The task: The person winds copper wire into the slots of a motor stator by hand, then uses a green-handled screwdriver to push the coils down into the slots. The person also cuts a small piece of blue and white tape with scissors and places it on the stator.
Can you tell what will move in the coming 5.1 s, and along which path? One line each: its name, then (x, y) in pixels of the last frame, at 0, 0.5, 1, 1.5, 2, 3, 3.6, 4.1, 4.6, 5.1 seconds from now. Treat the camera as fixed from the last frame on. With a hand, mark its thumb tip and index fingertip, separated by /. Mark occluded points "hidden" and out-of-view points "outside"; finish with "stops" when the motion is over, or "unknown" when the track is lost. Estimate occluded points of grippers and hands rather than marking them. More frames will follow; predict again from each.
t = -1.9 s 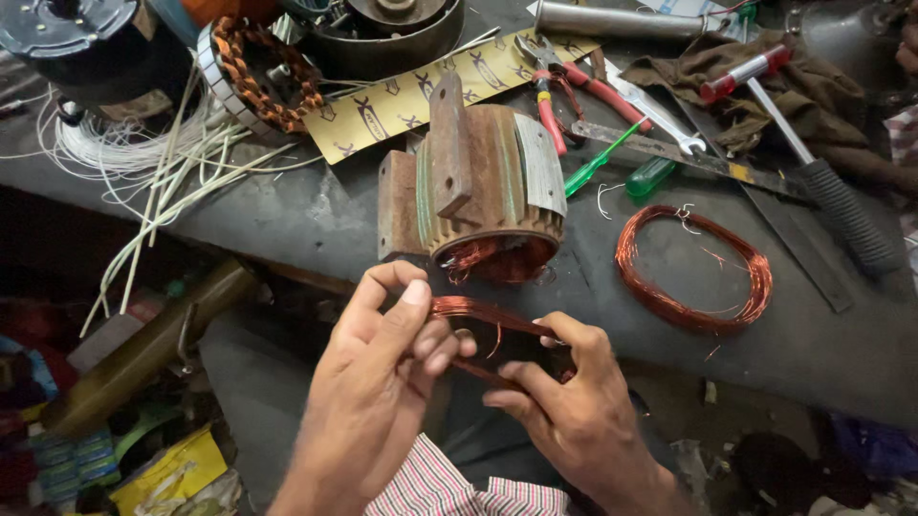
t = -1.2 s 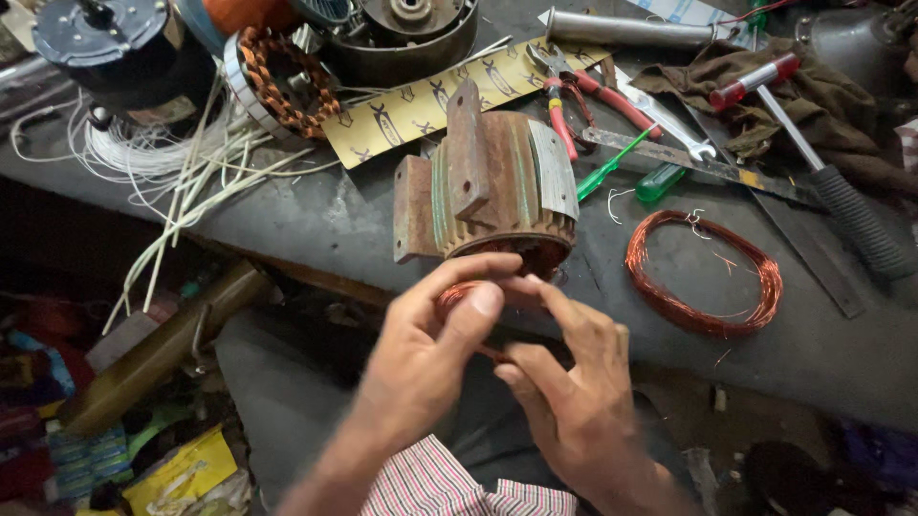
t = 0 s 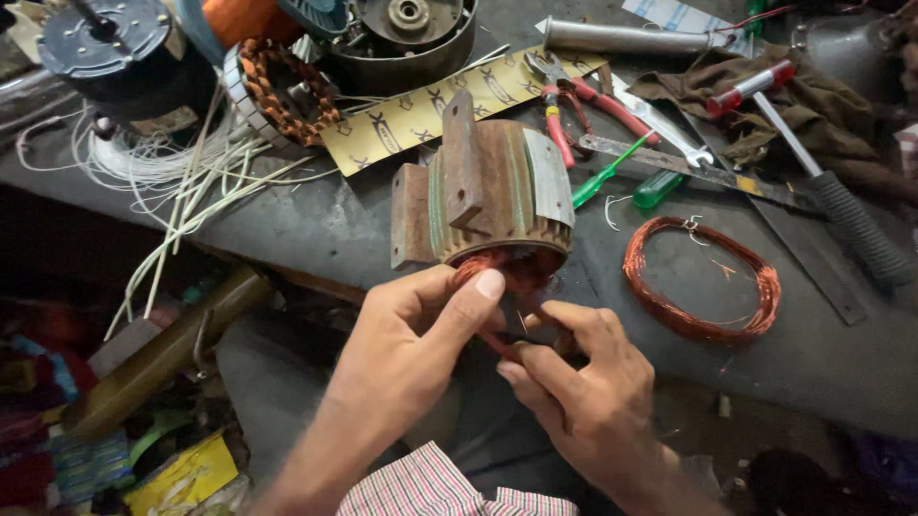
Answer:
rusty finned motor stator housing: (491, 193) (491, 193) (491, 193) (491, 193) (491, 193) (542, 186) (581, 197) (505, 182) (425, 228) (495, 178)
narrow copper wire coil: (499, 308) (519, 329) (515, 310) (509, 312) (610, 292) (660, 234) (674, 246) (636, 205) (497, 249) (634, 170)
left hand: (493, 278)/(514, 298) (453, 287)/(450, 345) (480, 293)/(481, 355) (456, 282)/(469, 343) (384, 203)/(406, 216) (463, 168)/(481, 120) (595, 124)/(566, 115) (452, 96)/(454, 139) (328, 203)/(375, 167) (388, 180)/(414, 158)
right hand: (503, 372)/(518, 348) (504, 354)/(570, 305) (529, 322)/(534, 294) (502, 369)/(514, 339) (607, 319)/(574, 315) (682, 264)/(627, 293) (695, 248)/(647, 272) (681, 248)/(601, 292) (536, 316)/(509, 332) (659, 211)/(613, 237)

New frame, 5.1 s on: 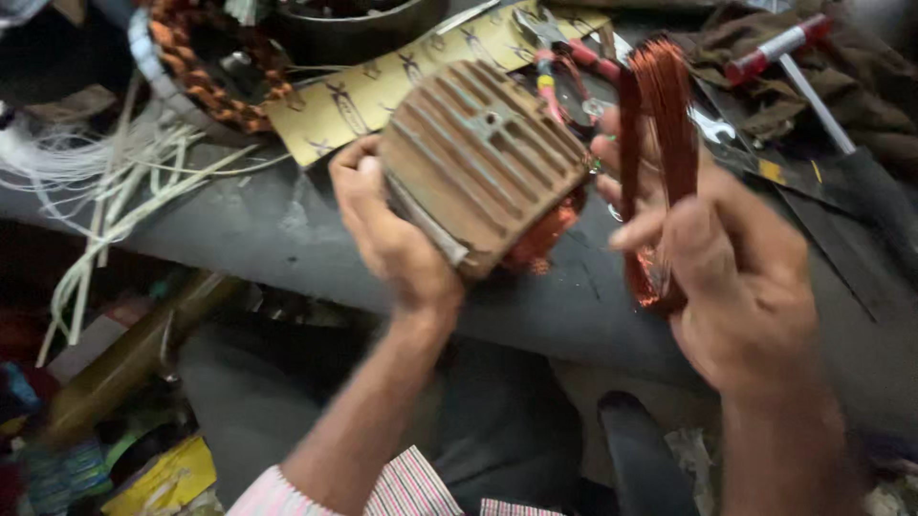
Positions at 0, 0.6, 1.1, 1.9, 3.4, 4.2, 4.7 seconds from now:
rusty finned motor stator housing: (480, 165) (441, 158) (432, 164) (493, 141) (413, 159) (384, 158) (358, 148)
narrow copper wire coil: (657, 169) (584, 246) (542, 232) (585, 279) (556, 232) (529, 214) (522, 245)
left hand: (353, 174)/(384, 144) (332, 214)/(322, 192) (417, 140)/(412, 149) (545, 332)/(538, 284) (380, 139)/(390, 122) (380, 151)/(399, 107) (303, 174)/(308, 132)
right hand: (692, 226)/(627, 250) (581, 310)/(606, 290) (540, 278)/(559, 259) (600, 342)/(636, 316) (579, 278)/(578, 254) (538, 266)/(549, 266) (557, 286)/(553, 247)

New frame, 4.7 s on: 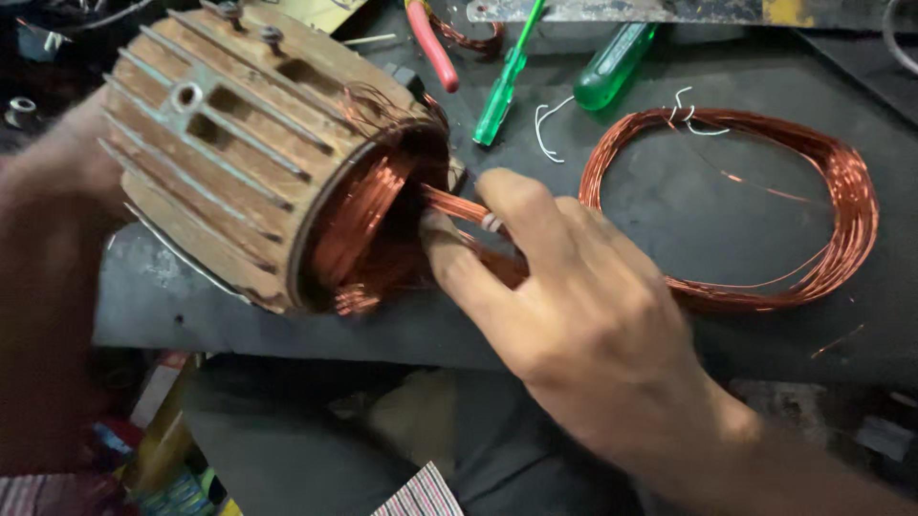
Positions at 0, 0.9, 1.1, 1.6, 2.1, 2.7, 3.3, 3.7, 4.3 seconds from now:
rusty finned motor stator housing: (270, 158) (244, 162) (245, 161) (222, 161) (240, 168) (250, 162) (262, 165) (264, 165) (249, 166)
narrow copper wire coil: (466, 222) (416, 208) (418, 215) (395, 215) (405, 218) (420, 214) (424, 209) (431, 210) (416, 208)
left hand: (209, 210)/(205, 159) (252, 109)/(263, 87) (192, 148)/(199, 118) (230, 123)/(245, 136) (246, 121)/(262, 128) (266, 112)/(278, 119) (241, 138)/(265, 133) (230, 227)/(260, 165) (256, 158)/(262, 149)
right hand: (473, 288)/(448, 238) (435, 265)/(415, 213) (435, 266)/(411, 215) (417, 262)/(383, 215) (439, 264)/(392, 225) (429, 258)/(406, 221) (447, 252)/(428, 211) (434, 243)/(445, 226) (441, 258)/(418, 206)

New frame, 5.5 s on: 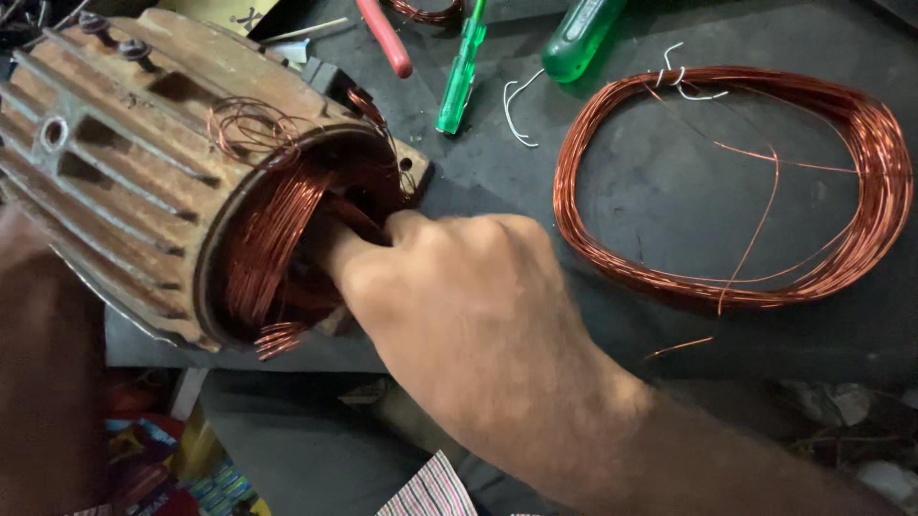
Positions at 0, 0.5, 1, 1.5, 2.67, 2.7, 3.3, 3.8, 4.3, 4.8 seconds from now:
rusty finned motor stator housing: (186, 178) (204, 180) (216, 185) (215, 175) (225, 178) (224, 176) (231, 176) (223, 176) (231, 177) (247, 173)
narrow copper wire coil: (356, 219) (377, 230) (356, 206) (378, 222) (389, 208) (389, 210) (387, 217) (376, 220) (374, 214) (405, 208)
left hand: (146, 313)/(146, 261) (141, 298)/(141, 247) (139, 297)/(139, 248) (201, 166)/(207, 125) (168, 136)/(208, 130) (175, 129)/(210, 128) (184, 113)/(211, 124) (178, 103)/(203, 116) (193, 144)/(209, 145) (235, 201)/(252, 178)
right hand: (382, 280)/(376, 268) (386, 270)/(382, 265) (412, 319)/(434, 321) (398, 280)/(386, 255) (385, 246)/(380, 224) (384, 247)/(380, 229) (401, 270)/(349, 223) (402, 279)/(414, 280) (401, 265)/(403, 262) (426, 263)/(394, 223)

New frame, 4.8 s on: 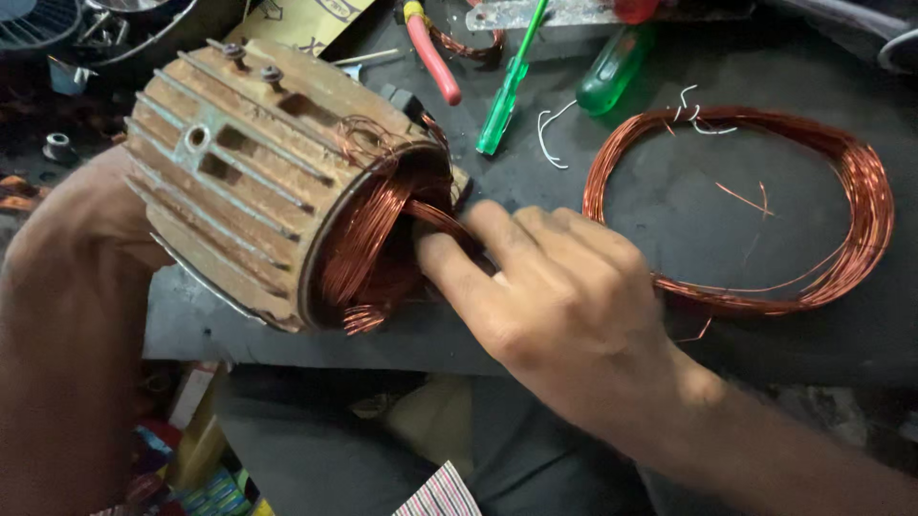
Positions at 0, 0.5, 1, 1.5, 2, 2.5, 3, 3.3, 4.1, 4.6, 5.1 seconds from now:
rusty finned motor stator housing: (287, 183) (281, 189) (282, 188) (268, 182) (259, 184) (293, 182) (291, 181) (282, 182) (240, 170) (290, 177) (293, 176)
narrow copper wire coil: (438, 219) (424, 221) (433, 217) (426, 220) (404, 226) (445, 206) (452, 208) (425, 226) (384, 205) (442, 210) (430, 201)
left hand: (275, 209)/(290, 188) (251, 153)/(280, 165) (252, 153)/(268, 167) (215, 171)/(265, 134) (236, 149)/(265, 141) (263, 144)/(298, 143) (286, 173)/(290, 165) (253, 150)/(259, 121) (187, 285)/(204, 274) (280, 146)/(298, 144) (280, 152)/(297, 154)
right hand: (467, 266)/(440, 229) (456, 270)/(444, 239) (408, 254)/(403, 227) (408, 248)/(389, 222) (426, 259)/(417, 243) (421, 249)/(440, 228) (420, 261)/(411, 226) (423, 271)/(411, 244) (423, 268)/(402, 229) (440, 284)/(445, 245) (427, 258)/(442, 233)

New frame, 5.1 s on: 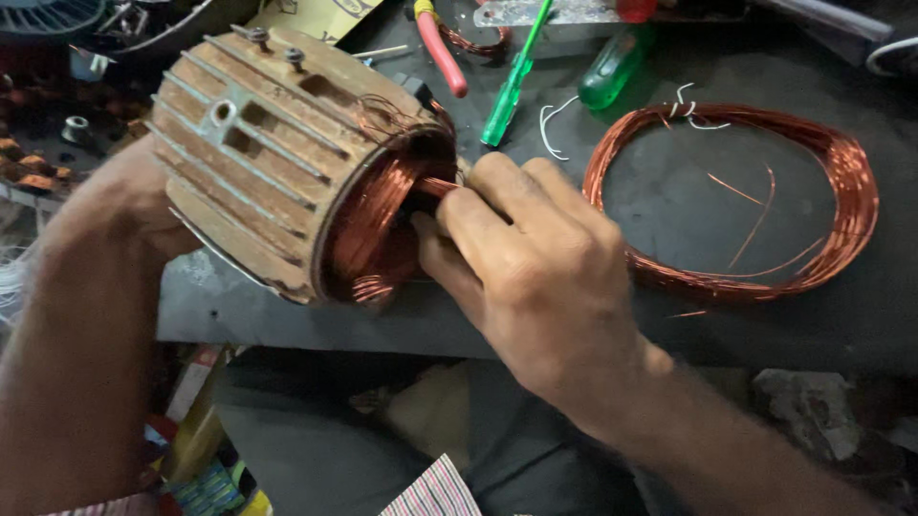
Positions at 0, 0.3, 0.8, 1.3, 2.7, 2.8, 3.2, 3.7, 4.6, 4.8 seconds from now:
rusty finned motor stator housing: (301, 163) (290, 167) (266, 166) (261, 166) (329, 150) (331, 146) (307, 139) (277, 147) stops
narrow copper wire coil: (435, 189) (440, 197) (421, 213) (379, 203) (444, 177) (446, 174) (414, 150) (395, 161) (372, 167) (372, 169)
left hand: (290, 140)/(306, 142) (274, 128)/(292, 137) (215, 239)/(235, 232) (207, 139)/(236, 125) (298, 105)/(327, 116) (293, 96)/(326, 109) (293, 99)/(328, 88) (283, 102)/(306, 88) (294, 99)/(306, 99) (298, 121)/(312, 117)
right hand: (430, 240)/(446, 215) (433, 232)/(405, 208) (438, 264)/(420, 236) (434, 292)/(433, 268) (465, 249)/(430, 204) (457, 250)/(436, 209) (416, 203)/(415, 185) (411, 207)/(389, 180) (413, 215)/(415, 214) (416, 215)/(422, 222)

